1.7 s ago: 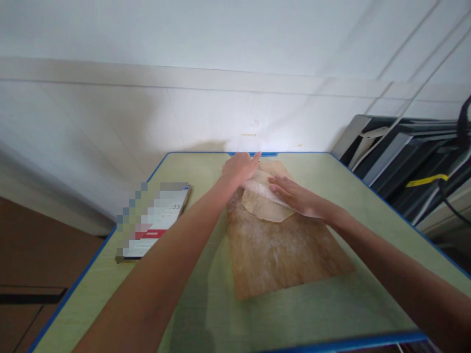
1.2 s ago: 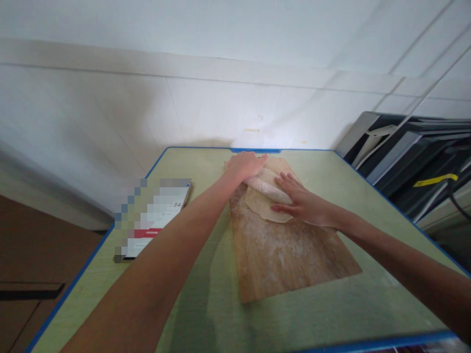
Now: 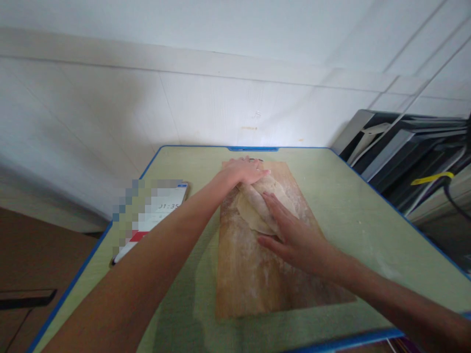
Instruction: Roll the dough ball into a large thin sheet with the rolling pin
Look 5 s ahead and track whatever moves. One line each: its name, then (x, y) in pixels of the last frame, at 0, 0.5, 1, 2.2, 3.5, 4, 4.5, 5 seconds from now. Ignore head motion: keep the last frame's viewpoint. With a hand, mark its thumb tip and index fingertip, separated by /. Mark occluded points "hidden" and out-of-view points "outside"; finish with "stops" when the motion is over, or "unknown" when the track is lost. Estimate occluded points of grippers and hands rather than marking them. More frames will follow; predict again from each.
wooden rolling pin: (260, 204) (249, 210) (242, 212) (229, 216) (253, 204) (245, 204) (239, 202) (234, 203)
wooden cutting board: (271, 235) (260, 241) stops
left hand: (269, 172)/(262, 164) (257, 171)/(251, 173) (247, 176)/(246, 171) (223, 185)/(219, 188) (241, 235)/(238, 205) (239, 234)/(233, 214) (233, 232)/(227, 217) (229, 230)/(223, 212)
right hand: (260, 235)/(259, 192) (252, 243)/(247, 203) (238, 258)/(238, 211) (241, 257)/(222, 233) (259, 170)/(248, 164) (238, 172)/(227, 163) (224, 169)/(218, 164) (214, 167)/(216, 173)

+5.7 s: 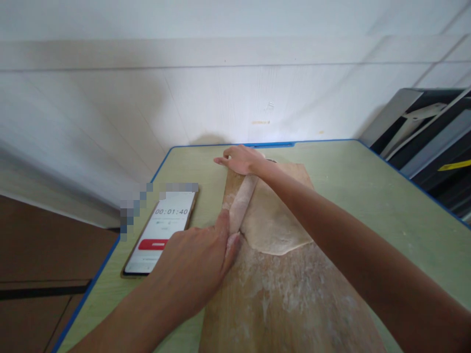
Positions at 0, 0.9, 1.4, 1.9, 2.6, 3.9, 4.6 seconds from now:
wooden rolling pin: (240, 205) (256, 207) (256, 211) (244, 204) (233, 198) (258, 227) (242, 227)
left hand: (232, 233)/(226, 221) (232, 238)/(229, 227) (242, 245)/(239, 231) (228, 238)/(230, 213) (222, 231)/(220, 208) (278, 299)/(276, 259) (271, 289)/(267, 281)
right hand: (212, 159)/(224, 164) (259, 174)/(251, 168) (257, 173)/(248, 164) (229, 164)/(228, 158) (202, 156)/(207, 151) (235, 180)/(220, 171) (190, 183)/(192, 164)

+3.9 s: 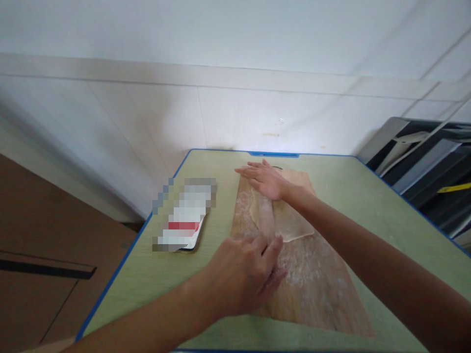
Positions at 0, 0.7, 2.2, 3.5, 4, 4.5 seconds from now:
wooden rolling pin: (266, 218) (254, 216) (279, 214) (296, 216) (301, 214) (316, 217)
left hand: (283, 269)/(281, 242) (278, 260)/(274, 258) (264, 228)/(246, 236) (278, 206)/(269, 187) (295, 178)/(288, 178) unknown
right hand: (248, 179)/(234, 171) (211, 178)/(212, 164) (292, 188)/(282, 174) (317, 235)/(313, 217) (320, 241)/(310, 214) (324, 246)/(317, 209)

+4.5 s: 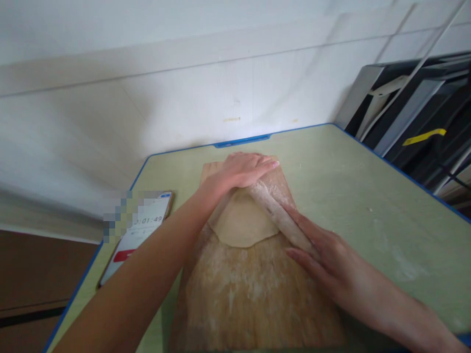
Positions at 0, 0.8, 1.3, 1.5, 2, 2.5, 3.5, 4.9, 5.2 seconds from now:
wooden rolling pin: (278, 215) (280, 208) (282, 207) (285, 207) (288, 204) (286, 200) (252, 215) (274, 214) (269, 207)
flattened dough sheet: (245, 216) (250, 213) (251, 213) (251, 213) (255, 210) (257, 211) (247, 217) (232, 203) (233, 200)
right hand: (289, 250)/(280, 204) (294, 245)/(281, 202) (294, 246)/(283, 201) (298, 244)/(287, 200) (297, 243)/(288, 196) (294, 246)/(282, 201) (246, 279)/(227, 271) (256, 267)/(250, 276) (260, 265)/(248, 274)

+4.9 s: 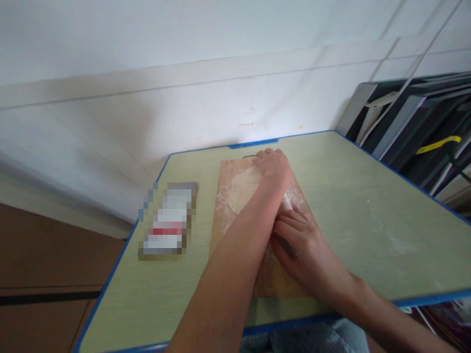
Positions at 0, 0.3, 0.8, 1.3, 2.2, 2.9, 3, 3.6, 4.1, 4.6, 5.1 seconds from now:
wooden rolling pin: (285, 200) (280, 195) (282, 194) (294, 195) (267, 193) (282, 183) (280, 181) (287, 174) (286, 173) (285, 181) (277, 199)
flattened dough sheet: (248, 191) (249, 189) (260, 202) (252, 190) (257, 198) (263, 200) (262, 201) (264, 202) (263, 201) (260, 199) (259, 191)
left hand: (278, 160)/(275, 157) (278, 160)/(275, 155) (277, 164)/(276, 165) (286, 160)/(284, 155) (251, 162)/(255, 159) (270, 155)/(267, 157) (270, 154)/(268, 156) (276, 141)/(275, 142) (278, 143)/(278, 142) (281, 165)/(276, 166) (277, 217)/(276, 189)
right hand: (272, 237)/(267, 244) (275, 234)/(265, 242) (302, 242)/(270, 234) (304, 235)/(279, 232) (302, 229)/(278, 214) (303, 202)/(299, 184) (303, 200)/(298, 182) (308, 184)/(300, 180) (308, 183)/(305, 186) (312, 183)/(308, 188) (307, 170)/(301, 179)

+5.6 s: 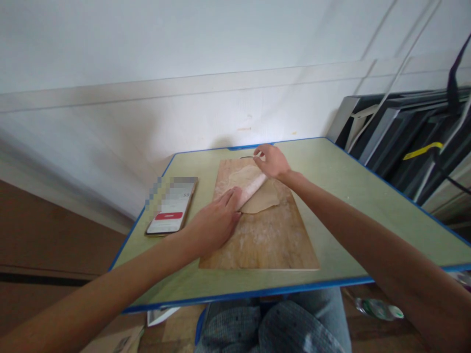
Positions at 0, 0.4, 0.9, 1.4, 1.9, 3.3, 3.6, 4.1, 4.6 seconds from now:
wooden rolling pin: (249, 190) (250, 189) (256, 190) (265, 191) (271, 191) (269, 191) (252, 190) (257, 191) (269, 198)
left hand: (237, 213)/(241, 192) (245, 215)/(248, 190) (256, 229)/(256, 189) (265, 234)/(266, 189) (276, 236)/(274, 196) (265, 222)/(277, 198) (244, 205)/(245, 187) (259, 211)/(248, 187) (273, 231)/(260, 196)
right hand: (255, 157)/(253, 154) (238, 168)/(239, 154) (247, 167)/(244, 161) (263, 167)/(257, 166) (272, 168)/(267, 161) (263, 167)/(257, 162) (247, 160)/(245, 159) (255, 167)/(253, 163) (275, 176)/(270, 175)

